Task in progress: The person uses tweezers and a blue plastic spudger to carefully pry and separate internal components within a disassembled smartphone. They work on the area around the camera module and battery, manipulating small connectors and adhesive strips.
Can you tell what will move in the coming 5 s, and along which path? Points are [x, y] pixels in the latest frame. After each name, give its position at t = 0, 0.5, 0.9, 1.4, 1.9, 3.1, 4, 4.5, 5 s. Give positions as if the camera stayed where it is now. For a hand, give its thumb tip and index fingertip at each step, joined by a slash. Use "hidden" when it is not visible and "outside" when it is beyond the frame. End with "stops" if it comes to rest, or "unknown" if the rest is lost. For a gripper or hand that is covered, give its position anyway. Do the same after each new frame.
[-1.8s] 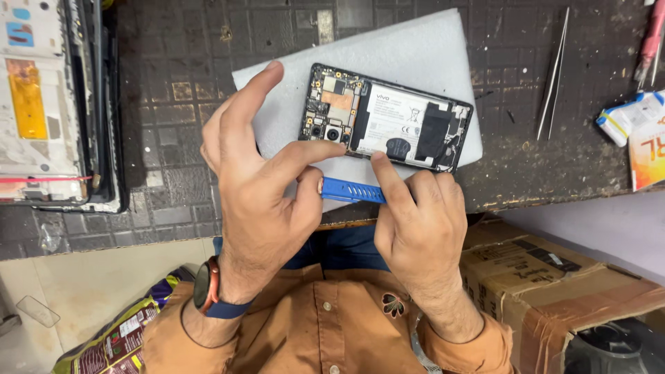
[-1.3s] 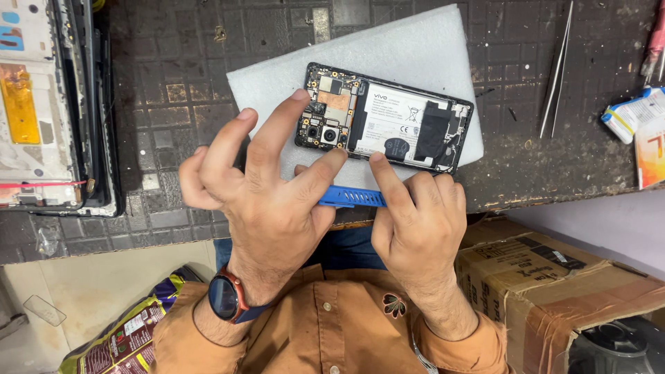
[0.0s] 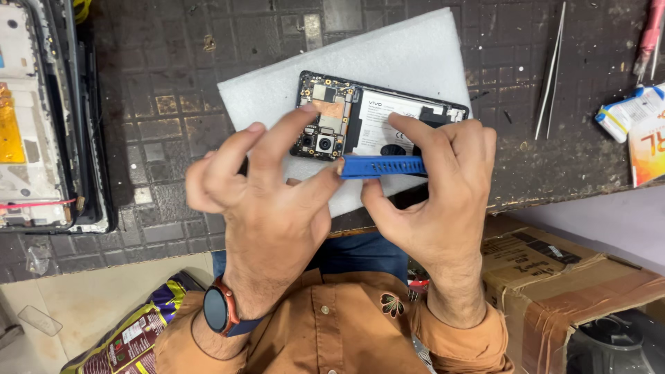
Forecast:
blue utility knife: [390, 166] [385, 169] [385, 171] [386, 171] [387, 171] [505, 234] [596, 228] [535, 188] [487, 192]
left hand: [332, 169]/[340, 177] [315, 172]/[357, 172] [315, 172]/[354, 170] [312, 180]/[352, 174] [314, 172]/[352, 169] [307, 186]/[360, 171] [312, 177]/[357, 170] [315, 175]/[354, 166] [333, 167]/[350, 168]
right hand: [376, 180]/[397, 125] [372, 177]/[390, 130] [373, 180]/[385, 138] [365, 172]/[386, 137] [366, 173]/[389, 139] [482, 172]/[506, 156] [521, 187]/[559, 192] [469, 176]/[468, 159] [408, 176]/[417, 165]

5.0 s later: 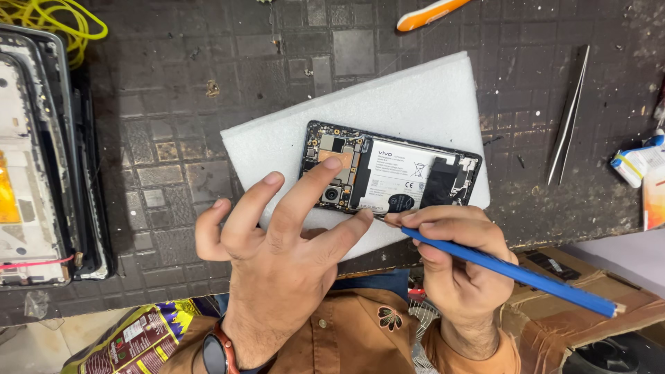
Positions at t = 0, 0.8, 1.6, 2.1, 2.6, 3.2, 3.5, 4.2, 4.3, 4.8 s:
blue utility knife: [507, 270] [496, 285] [508, 252] [518, 263] [519, 267] [526, 283] [528, 290] [565, 315] [599, 329] [633, 299]
left hand: [344, 222]/[361, 224] [339, 222]/[362, 225] [326, 218]/[360, 225] [326, 221]/[364, 223] [325, 228]/[366, 222] [322, 234]/[371, 220] [327, 231]/[367, 222] [334, 232]/[370, 223] [339, 237]/[363, 223] [304, 96]/[308, 80]
right hand: [423, 242]/[433, 226] [414, 236]/[425, 226] [419, 228]/[419, 213] [426, 237]/[429, 220] [423, 234]/[427, 223] [425, 237]/[425, 223] [431, 250]/[432, 228] [465, 267]/[463, 236] [514, 287]/[498, 244] [561, 268]/[516, 239]

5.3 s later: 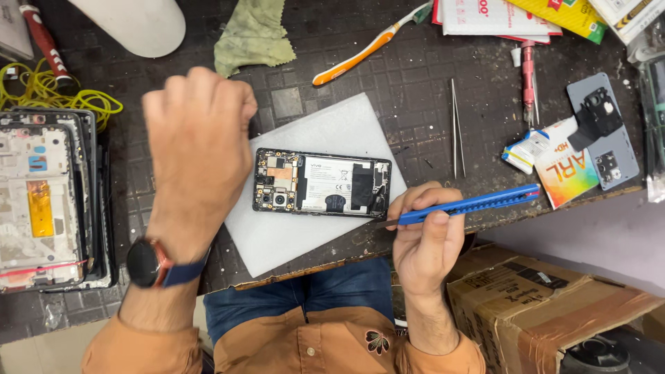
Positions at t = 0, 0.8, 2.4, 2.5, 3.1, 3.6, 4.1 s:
blue utility knife: [468, 206] [401, 110] stops
left hand: [248, 101]/[243, 105] [311, 254]/[304, 278] [262, 224]/[248, 227] [262, 225]/[249, 228] [255, 220]/[242, 222] [260, 206]/[247, 177] [309, 233]/[309, 206]
right hand: [443, 214]/[418, 208] [371, 233]/[382, 212] unknown

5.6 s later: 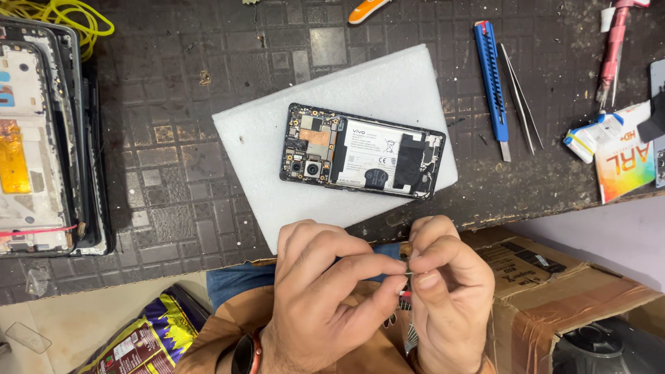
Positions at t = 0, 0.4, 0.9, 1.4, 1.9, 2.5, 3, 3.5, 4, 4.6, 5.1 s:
metal tweezers: [522, 99] [522, 99] [539, 80] [482, 260] [503, 229] [469, 216] [467, 220] [466, 221] [467, 220] [470, 215] [469, 215]
tiny thin pale strip: [408, 273] [404, 263] [400, 256] [388, 257] [394, 225] [381, 211] stops
left hand: [400, 277]/[392, 264] [387, 273]/[380, 263] [386, 264]/[378, 254] [380, 264]/[380, 257] [378, 239]/[368, 225] [371, 223]/[362, 208] [371, 221]/[362, 207] [370, 222]/[361, 207] [369, 225]/[361, 209] [343, 218]/[332, 189] [345, 210]/[335, 187]
right hand: [418, 273]/[413, 271] [543, 145]/[559, 124] [552, 110]/[558, 111] [492, 271]/[477, 248] [479, 230]/[487, 215] [438, 216]/[455, 205] [436, 218]/[451, 209] [432, 218]/[448, 208] [437, 219]/[451, 209] [442, 214]/[455, 210] [441, 215]/[456, 207]

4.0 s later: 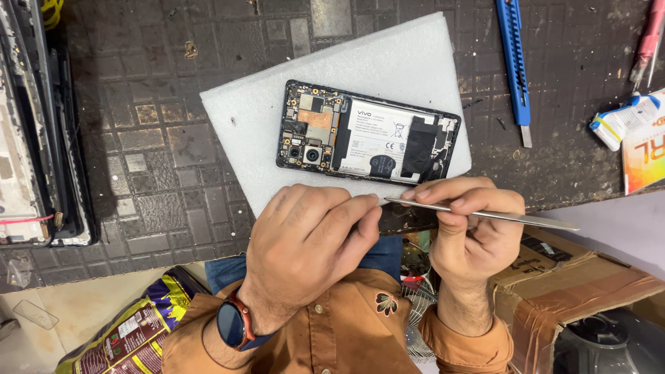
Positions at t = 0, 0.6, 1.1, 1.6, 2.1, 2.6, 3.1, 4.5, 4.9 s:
blue utility knife: [514, 62] [514, 62] [514, 62] [514, 62] [514, 62] [521, 115] [485, 13] [237, 202] [219, 199]
metal tweezers: [482, 214] [484, 208] [484, 208] [489, 207] [553, 201] [603, 191] [610, 194] [591, 198] [592, 197]
left hand: [373, 216]/[365, 200] [345, 208]/[334, 177] [347, 200]/[338, 175] [345, 196]/[340, 175] [418, 153]/[423, 121] [512, 59]/[534, 49] [436, 15]/[430, 39] [206, 240]/[223, 197] [216, 210]/[226, 169]
right hand: [448, 211]/[463, 200] [453, 206]/[467, 201] [453, 207]/[469, 198] [457, 210]/[474, 196] [546, 206]/[542, 197] [607, 201]/[601, 186] [608, 203]/[604, 188] [590, 202]/[586, 190] [590, 201]/[589, 190]

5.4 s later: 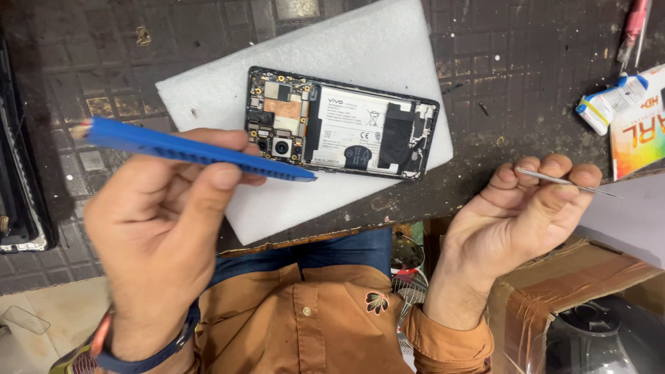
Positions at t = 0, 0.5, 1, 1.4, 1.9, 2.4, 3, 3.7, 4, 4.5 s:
blue utility knife: [197, 151] [234, 162] [225, 162] [217, 160] [223, 158] [234, 161] [257, 161] [254, 162] [257, 165] [237, 149]
metal tweezers: [564, 183] [568, 188] [568, 187] [568, 184] [571, 184] [568, 184] [501, 179] [451, 163] [448, 167] [442, 168]
left hand: [229, 167]/[225, 140] [259, 167]/[251, 152] [255, 165]/[247, 152] [252, 160]/[244, 146] [255, 160]/[248, 149] [268, 161]/[256, 149] [287, 167]/[272, 154] [283, 167]/[270, 154] [282, 170]/[274, 162] [270, 162]/[260, 138]
right hand: [570, 187]/[572, 177] [572, 193]/[569, 183] [573, 191]/[567, 182] [573, 188]/[566, 182] [574, 190]/[569, 179] [566, 191]/[562, 178] [488, 176]/[499, 177] [407, 169]/[436, 167] [406, 167]/[434, 166] [403, 164]/[428, 167]

